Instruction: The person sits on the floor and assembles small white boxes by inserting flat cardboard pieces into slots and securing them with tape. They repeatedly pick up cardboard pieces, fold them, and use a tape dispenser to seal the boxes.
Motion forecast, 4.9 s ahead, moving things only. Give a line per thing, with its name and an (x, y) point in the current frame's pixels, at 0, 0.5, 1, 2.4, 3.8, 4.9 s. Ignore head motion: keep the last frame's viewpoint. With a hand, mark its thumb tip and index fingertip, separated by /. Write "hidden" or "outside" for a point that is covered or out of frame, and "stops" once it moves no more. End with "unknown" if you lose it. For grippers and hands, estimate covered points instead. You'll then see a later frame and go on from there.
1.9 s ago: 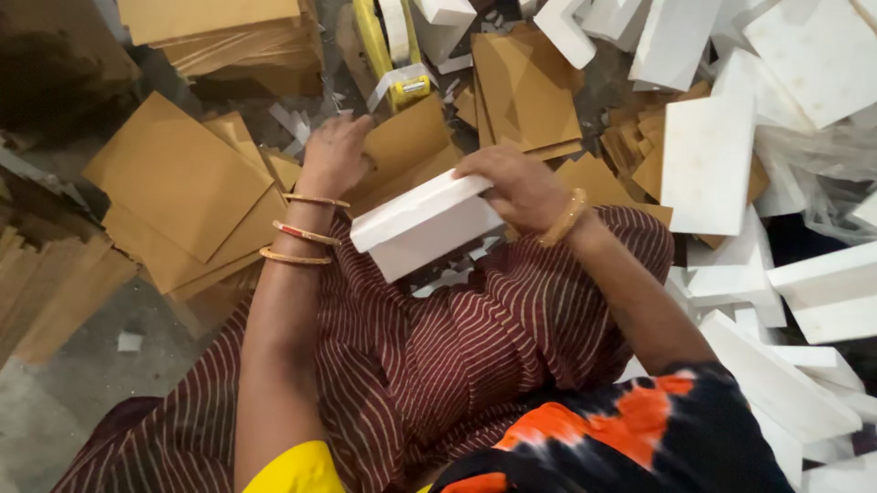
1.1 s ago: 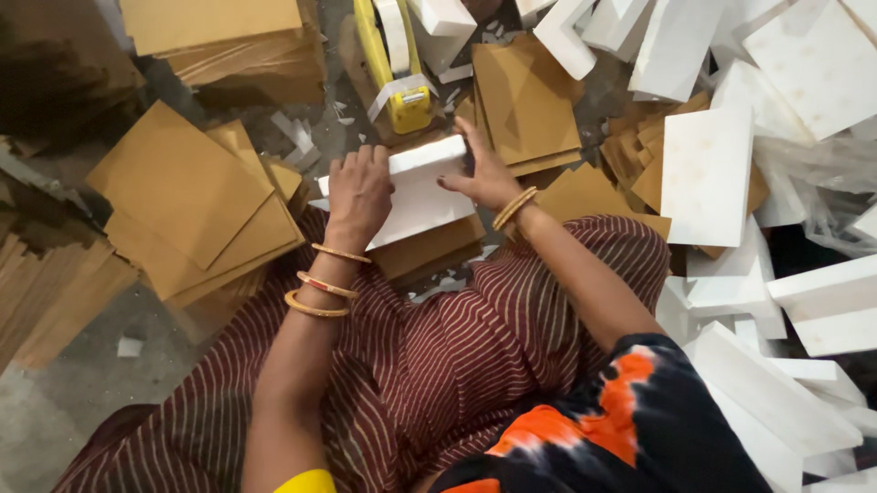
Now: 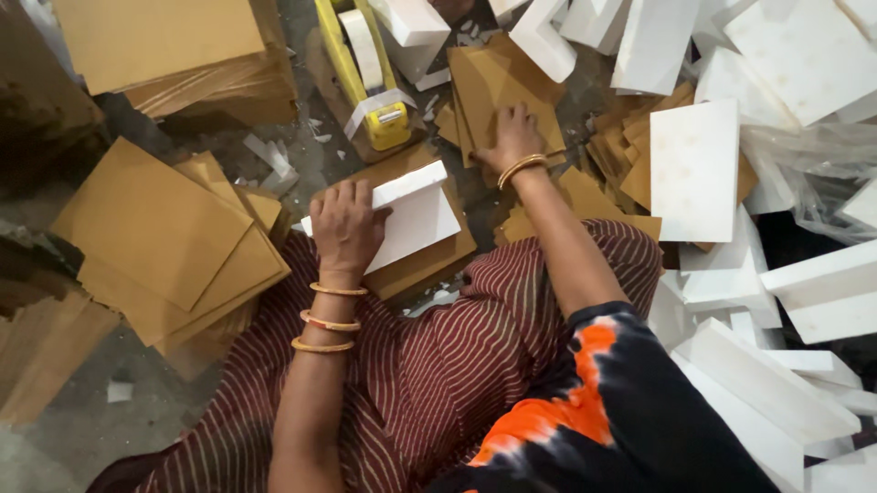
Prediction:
white L-shaped foam piece: (400, 212) (399, 214) (404, 210) (379, 192) (374, 193) (367, 171)
creased brown cardboard sheet: (500, 99) (515, 104) (494, 107) (381, 251) (382, 234) (382, 210)
left hand: (388, 211)/(367, 194) (385, 211)/(365, 197) (383, 211)/(365, 193) (391, 224)/(359, 190) (360, 222)/(321, 208) (341, 193)/(340, 166)
right hand: (475, 157)/(500, 112) (541, 113)/(540, 79) (519, 115)/(546, 83) (407, 201)/(388, 177) (412, 204)/(425, 150) (420, 187)/(422, 139)

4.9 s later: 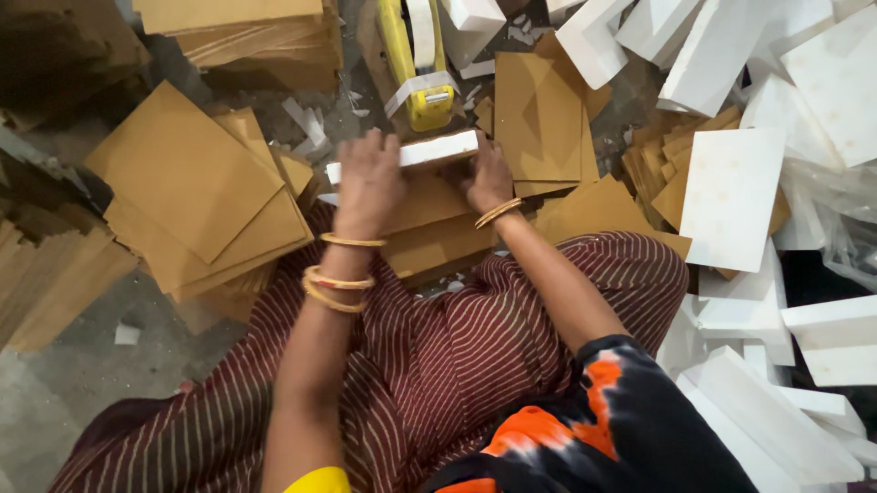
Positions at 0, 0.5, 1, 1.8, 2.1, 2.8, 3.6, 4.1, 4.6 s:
white L-shaped foam piece: (414, 153) (417, 152) (419, 151) (420, 153) (421, 153) (434, 179) (453, 156) (485, 145) (488, 140)
creased brown cardboard sheet: (428, 194) (436, 189) (436, 191) (439, 194) (438, 191) (443, 215) (460, 197) (468, 191) (491, 178)
left hand: (388, 171)/(392, 145) (412, 171)/(407, 149) (426, 172)/(409, 150) (424, 172)/(411, 150) (419, 170)/(411, 149) (434, 189)/(427, 170) (396, 175)/(398, 157) (416, 162)/(417, 146) (441, 157)/(435, 143)
right hand: (461, 177)/(472, 130) (474, 84)/(466, 83) (470, 149)/(469, 154) (488, 147)/(488, 135) (450, 117)/(459, 130) (480, 151)/(482, 127) (486, 93)/(483, 78) (452, 172)/(449, 170) (448, 179)/(443, 178)

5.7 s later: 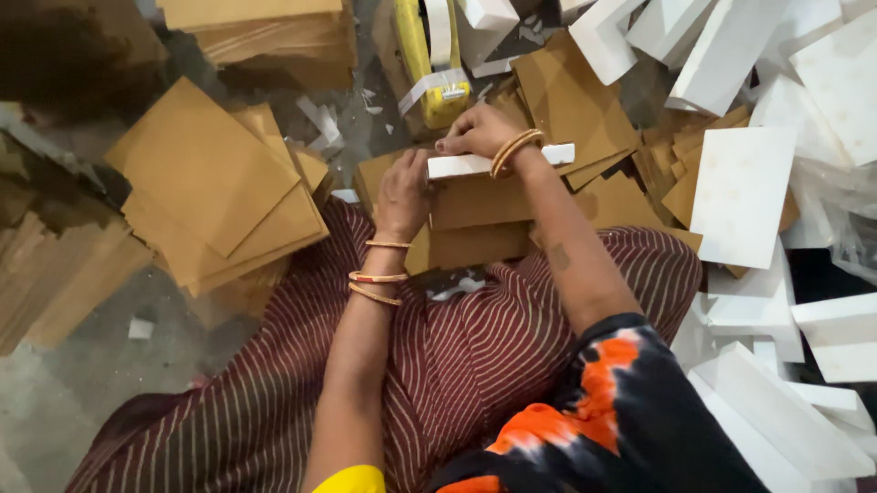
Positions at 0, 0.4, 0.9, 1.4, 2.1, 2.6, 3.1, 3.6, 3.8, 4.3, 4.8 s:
white L-shaped foam piece: (486, 163) (486, 180) (494, 171) (458, 130) (421, 151) (424, 147) (430, 149) (429, 164) (427, 158) (444, 202) (464, 174)
brown cardboard backing sheet: hidden (465, 170) (469, 152) hidden hidden hidden hidden hidden hidden (454, 186) hidden
creased brown cardboard sheet: (480, 200) (476, 214) (475, 210) (463, 177) (436, 191) (439, 191) (442, 193) (443, 200) (442, 196) (455, 236) (464, 216)
left hand: (433, 180)/(431, 157) (427, 189)/(427, 170) (452, 190)/(425, 152) (411, 178)/(405, 142) (428, 170)/(411, 140) (433, 168)/(413, 138) (425, 166)/(419, 139) (425, 180)/(421, 144) (433, 177)/(420, 141) (447, 208)/(450, 183) (425, 193)/(431, 162)
right hand: (442, 148)/(448, 146) (453, 159)/(469, 126) (484, 184)/(472, 149) (484, 196)/(494, 174) (443, 74)/(442, 83) (465, 166)/(464, 168) (478, 162)/(489, 141) (467, 128)/(458, 130) (452, 123)/(446, 129) (480, 179)/(478, 161) (505, 187)/(497, 156)

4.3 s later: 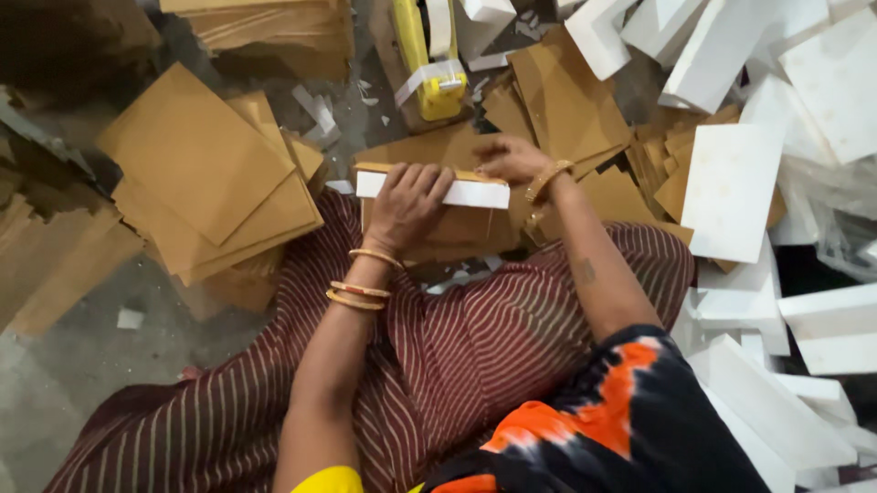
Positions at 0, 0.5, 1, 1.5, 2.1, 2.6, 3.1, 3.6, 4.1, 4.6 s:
white L-shaped foam piece: (441, 190) (462, 163) (457, 152) (501, 123) (496, 122) (495, 124) (497, 137) (490, 153) (484, 160) (484, 160)
creased brown cardboard sheet: (452, 225) (461, 205) (467, 193) (507, 162) (509, 164) (480, 175) (483, 183) (484, 194) (484, 203) (478, 203)
left hand: (444, 197)/(447, 172) (423, 182)/(429, 150) (426, 180)/(423, 145) (449, 143)/(440, 110) (456, 145)/(436, 116) (444, 156)/(434, 124) (443, 168)/(436, 133) (440, 184)/(436, 154) (442, 200)/(433, 165) (453, 198)/(443, 162)
right hand: (478, 169)/(475, 152) (502, 177)/(494, 146) (472, 70)/(464, 66) (458, 157)/(455, 156) (455, 161)/(452, 163) (458, 120)/(466, 113) (445, 109)/(461, 121) (453, 141)/(451, 142) (447, 154)/(446, 154) (441, 143)/(438, 147)

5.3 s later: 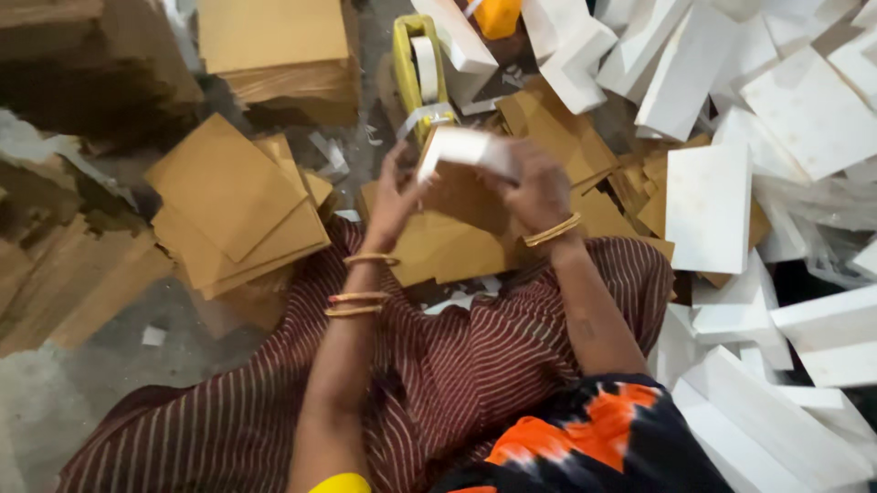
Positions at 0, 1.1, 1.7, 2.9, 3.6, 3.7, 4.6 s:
white L-shaped foam piece: (466, 151) (292, 161) hidden hidden hidden hidden hidden
white L-shaped foam piece: (577, 64) (577, 64) (577, 64) (467, 240) (441, 241) (444, 244) (444, 212)
brown cardboard backing sheet: (459, 246) (459, 246) (459, 246) (444, 205) (430, 179) (434, 182) (448, 167)
left hand: (433, 181)/(405, 145) (421, 217)/(426, 221) (422, 212)/(413, 197) (423, 221)/(413, 186) (422, 207)/(410, 200) (434, 228)/(416, 199) (425, 204)/(415, 174)
right hand: (494, 179)/(498, 150) (472, 199)/(480, 180) (533, 91)/(566, 35) (498, 210)/(485, 189) (479, 212)/(455, 194) (479, 215)/(456, 188) (470, 201)/(487, 155)

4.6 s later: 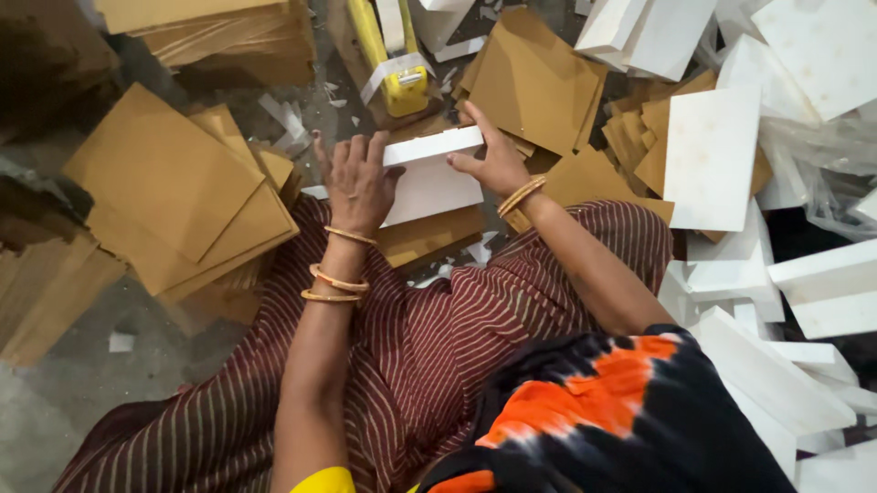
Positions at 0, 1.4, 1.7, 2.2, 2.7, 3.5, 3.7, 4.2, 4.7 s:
white L-shaped foam piece: (422, 175) (421, 168) (420, 165) (417, 166) (419, 169) (357, 208) (352, 206) (409, 138) (402, 138)
creased brown cardboard sheet: (534, 82) (528, 80) (525, 77) (530, 82) (518, 72) (415, 163) (416, 161) (415, 180) (416, 179)
left hand: (399, 170)/(384, 136) (396, 162)/(380, 134) (396, 162)/(379, 131) (393, 161)/(377, 131) (397, 165)/(378, 134) (367, 151)/(363, 137) (374, 148)/(372, 131) (384, 169)/(367, 142) (375, 168)/(363, 141)
right hand: (450, 162)/(467, 105) (529, 101)/(556, 36) (530, 99)/(549, 35) (541, 79)/(577, 40) (523, 109)/(521, 93) (443, 197)/(415, 167) (433, 202)/(406, 172) (414, 209)/(395, 182) (502, 118)/(500, 108)

